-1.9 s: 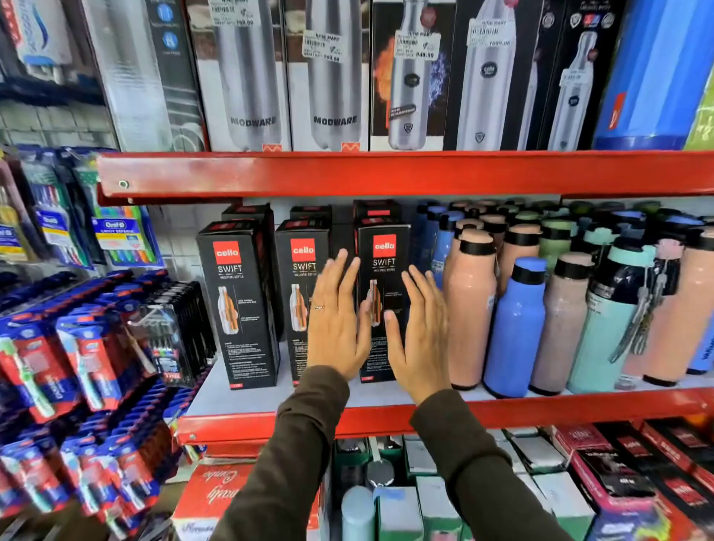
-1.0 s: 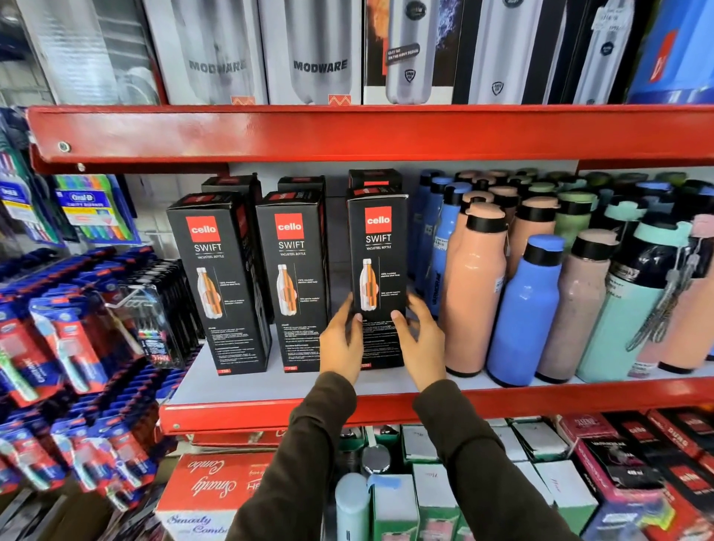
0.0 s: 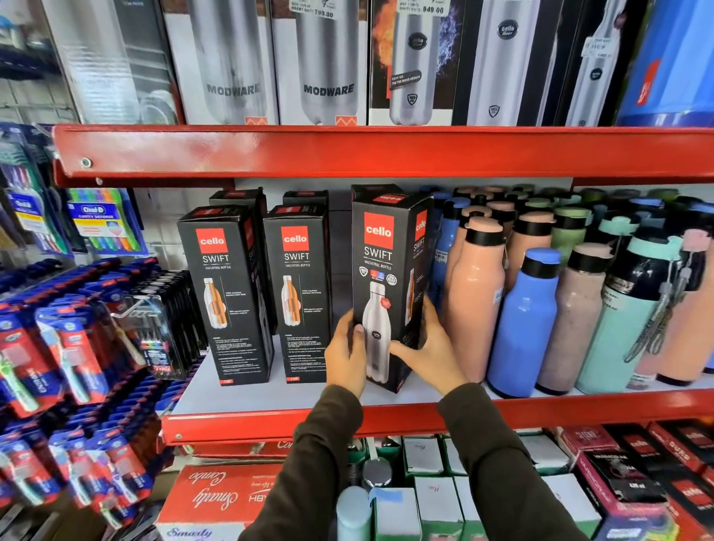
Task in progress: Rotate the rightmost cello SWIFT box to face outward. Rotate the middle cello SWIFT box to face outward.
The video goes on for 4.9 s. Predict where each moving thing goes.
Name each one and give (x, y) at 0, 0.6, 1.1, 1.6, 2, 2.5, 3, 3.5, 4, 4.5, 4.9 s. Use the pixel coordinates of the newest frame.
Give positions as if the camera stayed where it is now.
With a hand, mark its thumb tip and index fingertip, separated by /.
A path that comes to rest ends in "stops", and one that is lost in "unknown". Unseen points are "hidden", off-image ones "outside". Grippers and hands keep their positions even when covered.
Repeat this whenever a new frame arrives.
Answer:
left hand: (358, 328)/(355, 310) (357, 342)/(357, 314) (359, 343)/(356, 315) (337, 335)/(335, 311) (286, 335)/(268, 309) (280, 336)/(276, 319) (252, 332)/(273, 318) (273, 334)/(271, 313) (282, 349)/(276, 325) stops
right hand: (388, 346)/(414, 291) (398, 336)/(401, 293) (400, 337)/(406, 301) (393, 330)/(398, 318) (326, 336)/(333, 308) (321, 331)/(329, 313) (288, 348)/(315, 301) (293, 351)/(327, 301) (318, 345)/(329, 301) (326, 342)/(335, 302) (326, 341)/(335, 313)

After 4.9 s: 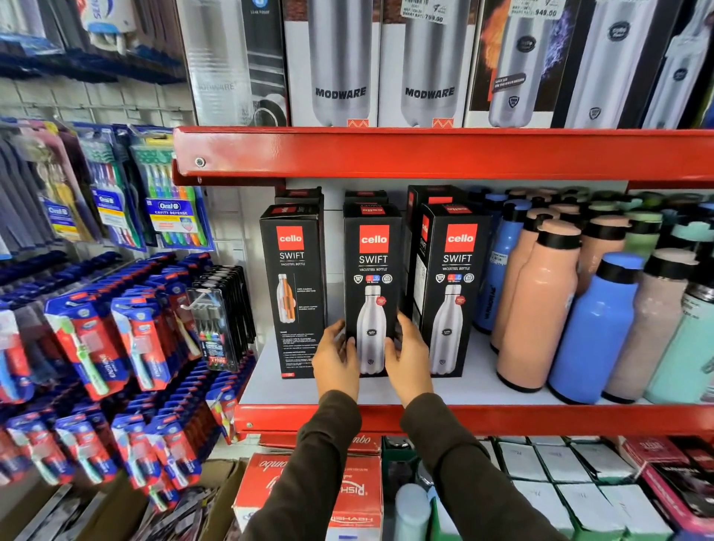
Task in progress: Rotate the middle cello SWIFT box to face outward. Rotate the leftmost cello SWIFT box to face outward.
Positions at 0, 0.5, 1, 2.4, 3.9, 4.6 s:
black cello SWIFT bottle box: (295, 290) (295, 290) (298, 291) (290, 289) (289, 294) (283, 308)
left hand: (351, 341)/(344, 321) (326, 337)/(323, 319) (279, 336)/(272, 316) (265, 333)/(264, 314) (264, 340)/(264, 322) (258, 362)/(252, 341)
right hand: (389, 339)/(397, 312) (367, 340)/(366, 321) (314, 342)/(326, 317) (283, 348)/(325, 301) (303, 338)/(312, 316) (299, 363)/(308, 337)

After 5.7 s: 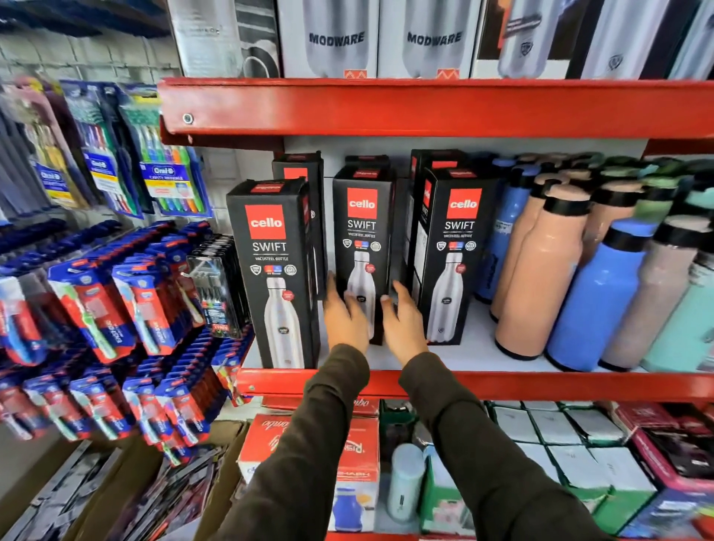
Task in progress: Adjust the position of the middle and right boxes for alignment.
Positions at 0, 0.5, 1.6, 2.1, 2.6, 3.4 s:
black cello SWIFT bottle box: (452, 257) (452, 257) (452, 257) (452, 257) (450, 261) (459, 273)
black cello SWIFT bottle box: (361, 254) (367, 256) (371, 275) stops
left hand: (347, 294)/(332, 274) (344, 300)/(336, 288) (347, 330)/(336, 314) (416, 316)/(407, 287) (431, 297)/(413, 284) (435, 315)/(425, 305)
right hand: (385, 298)/(393, 282) (386, 300)/(393, 283) (393, 331)/(399, 308) (465, 314)/(460, 296) (470, 297)/(474, 282) (484, 319)/(483, 302)

